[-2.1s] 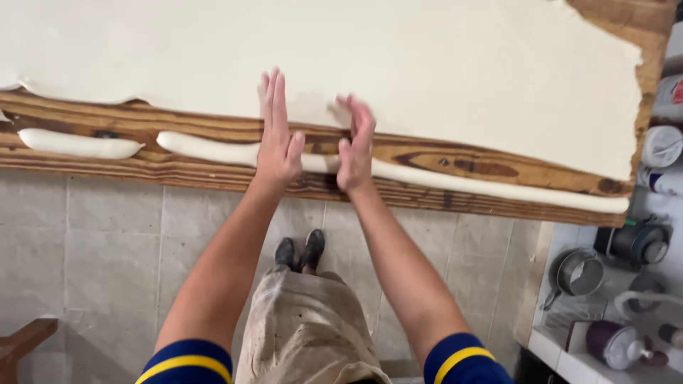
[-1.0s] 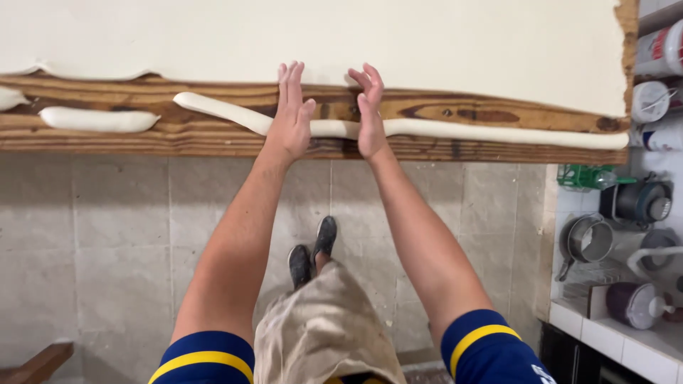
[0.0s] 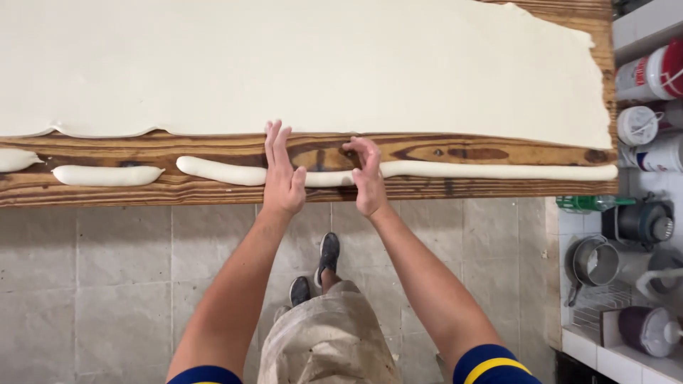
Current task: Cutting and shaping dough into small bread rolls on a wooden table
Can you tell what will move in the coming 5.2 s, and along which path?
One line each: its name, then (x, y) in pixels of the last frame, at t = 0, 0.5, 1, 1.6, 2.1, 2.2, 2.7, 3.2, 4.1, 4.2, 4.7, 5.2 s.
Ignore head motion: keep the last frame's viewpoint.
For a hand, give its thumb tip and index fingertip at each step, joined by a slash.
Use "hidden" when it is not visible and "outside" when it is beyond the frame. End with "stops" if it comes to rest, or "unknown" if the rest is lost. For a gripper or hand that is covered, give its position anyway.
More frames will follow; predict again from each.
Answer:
long dough rope: (427, 169) (447, 168) (482, 172) (524, 177) (536, 174) (534, 171) (522, 178) (526, 155) (512, 155) (505, 144) (499, 172) (500, 159)
long tapered dough roll: (221, 172) (220, 163) (220, 157) (248, 164) stops
left hand: (302, 167)/(291, 128) (299, 164)/(286, 131) (293, 150)/(285, 126) (428, 189)/(425, 155) (500, 155)/(493, 128) (501, 149)/(493, 123) (502, 147)/(481, 125) (509, 138)/(497, 101) (502, 139)/(486, 98) (503, 130)/(486, 88) (485, 163)/(473, 134) (489, 131)/(477, 106)
right hand: (357, 168)/(357, 139) (355, 167)/(354, 143) (353, 149)/(349, 132) (463, 196)/(458, 176) (539, 151)/(530, 127) (538, 148)/(529, 125) (531, 150)/(511, 131) (530, 143)/(531, 115) (518, 144)/(531, 112) (513, 137)/(527, 105) (508, 171)/(523, 146) (521, 140)/(519, 119)

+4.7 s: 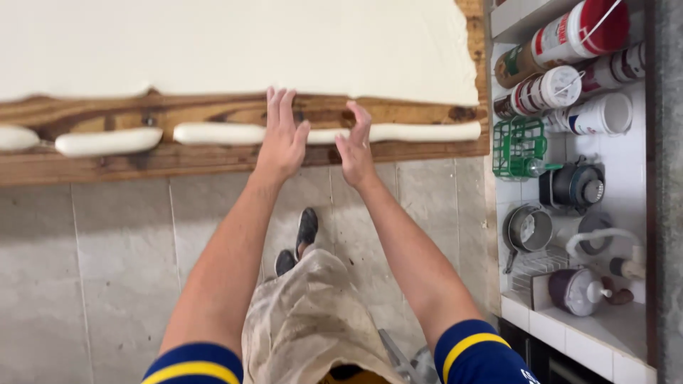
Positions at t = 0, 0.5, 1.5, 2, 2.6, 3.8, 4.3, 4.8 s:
long dough rope: (327, 135) (322, 119) (325, 122) (340, 113) (387, 107) (425, 111) (424, 132) (439, 120)
long tapered dough roll: hidden (219, 111) (223, 130) (219, 115) (219, 107) stops
left hand: (308, 125)/(295, 92) (296, 86)/(291, 58) (310, 103)/(291, 64) (301, 102)/(288, 69) (316, 122)/(309, 95) (303, 160)/(292, 110) (387, 144)/(392, 124) (438, 136)/(432, 105)
right hand: (338, 134)/(350, 103) (338, 95)/(340, 71) (339, 99)/(340, 79) (341, 101)/(339, 84) (336, 94)/(334, 83) (320, 101)/(311, 85) (454, 140)/(456, 121) (443, 138)/(448, 106)

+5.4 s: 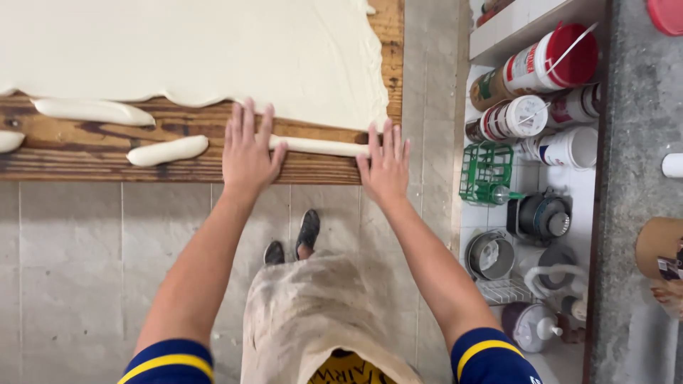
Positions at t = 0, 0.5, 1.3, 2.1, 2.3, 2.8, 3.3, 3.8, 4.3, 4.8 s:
long dough rope: (317, 146) (316, 160) (294, 156) (300, 157) (299, 154) (294, 149) (292, 158) (298, 139) (293, 172) (295, 168)
left hand: (284, 143)/(272, 107) (275, 166)/(257, 130) (250, 165)/(248, 147) (314, 126)/(322, 93) (314, 127)/(321, 97) (322, 122)/(321, 86) (326, 163)/(322, 129) (331, 123)/(326, 82) (328, 181)/(318, 149) (329, 146)/(333, 120)
right hand: (358, 154)/(371, 125) (366, 174)/(383, 143) (357, 176)/(356, 156) (393, 119)/(383, 95) (388, 126)/(377, 103) (364, 126)/(375, 98) (352, 167)/(356, 138) (366, 127)/(383, 96) (349, 179)/(349, 150) (361, 150)/(358, 122)

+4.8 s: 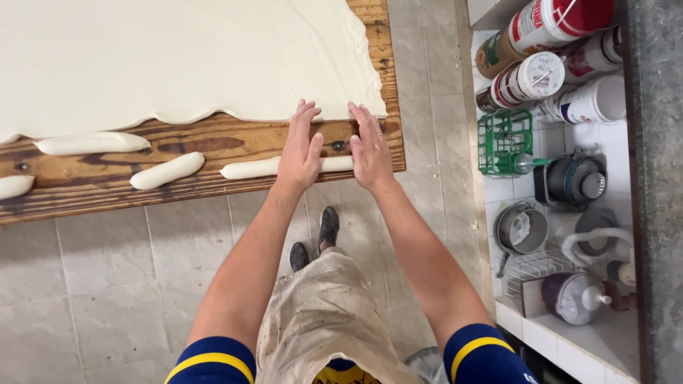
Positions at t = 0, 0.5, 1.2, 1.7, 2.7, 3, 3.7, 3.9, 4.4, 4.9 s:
long dough rope: (290, 165) (287, 140) (288, 150) (295, 142) (283, 130) (289, 148) (333, 141) (328, 125) (349, 141) (353, 132)
left hand: (320, 137)/(322, 110) (315, 119)/(316, 78) (318, 132)/(313, 96) (314, 130)/(316, 103) (304, 108)/(305, 82) (308, 137)/(302, 106) (309, 125)/(292, 96) (305, 102)/(283, 73) (337, 156)/(342, 132) (364, 127)/(347, 88)
right hand: (355, 137)/(349, 109) (354, 124)/(362, 89) (348, 131)/(358, 95) (375, 118)/(375, 85) (349, 104)/(349, 76) (349, 149)/(350, 121) (342, 152)/(345, 118) (341, 127)/(348, 91) (359, 148)/(360, 124) (353, 128)/(357, 93)

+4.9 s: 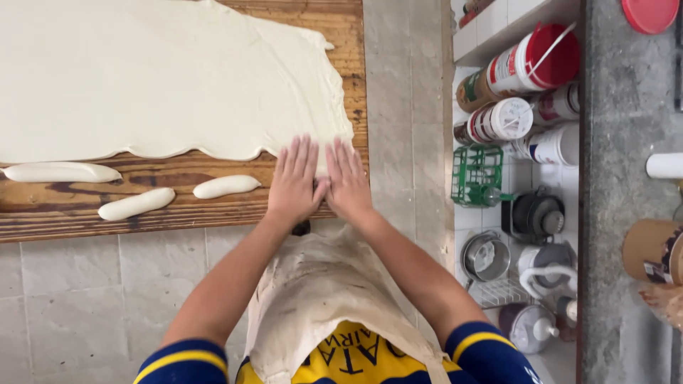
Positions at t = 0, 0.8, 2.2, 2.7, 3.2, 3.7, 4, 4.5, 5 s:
long dough rope: (320, 183) (313, 179) (306, 191) (302, 199) (299, 200) (292, 194) (292, 198) (296, 196) (297, 193)
left hand: (330, 181)/(317, 144) (290, 174)/(284, 180) (313, 205)/(317, 184) (318, 216)/(314, 189) (314, 215)/(312, 190) (309, 211)/(303, 184) (308, 219)/(305, 193) (304, 220)/(294, 194) (299, 221)/(287, 195)
right hand: (321, 179)/(327, 147) (374, 171)/(372, 176) (333, 191)/(328, 169) (338, 170)/(322, 150) (325, 168)/(305, 152) (308, 156)/(306, 122) (322, 193)/(310, 165) (329, 180)/(321, 153) (329, 178)/(322, 151)

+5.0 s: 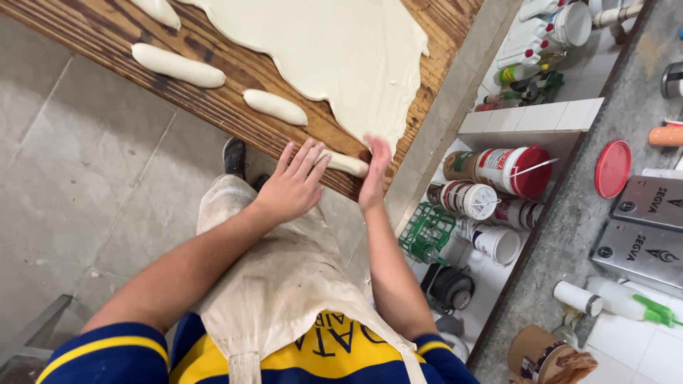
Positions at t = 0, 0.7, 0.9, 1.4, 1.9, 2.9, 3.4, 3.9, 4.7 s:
left hand: (319, 188)/(328, 158) (329, 191)/(344, 160) (328, 192)/(342, 159) (324, 188)/(335, 153) (335, 172)/(347, 147) (319, 174)/(326, 141) (313, 165)/(316, 138) (321, 163)/(327, 137) (192, 177)/(188, 162)
right hand: (374, 165)/(378, 140) (364, 164)/(374, 143) (367, 183)/(369, 161) (371, 176)/(375, 152) (386, 158)/(389, 147) (370, 170)/(379, 148) (361, 186)/(377, 163) (347, 168)/(358, 145) (356, 185)/(347, 193)

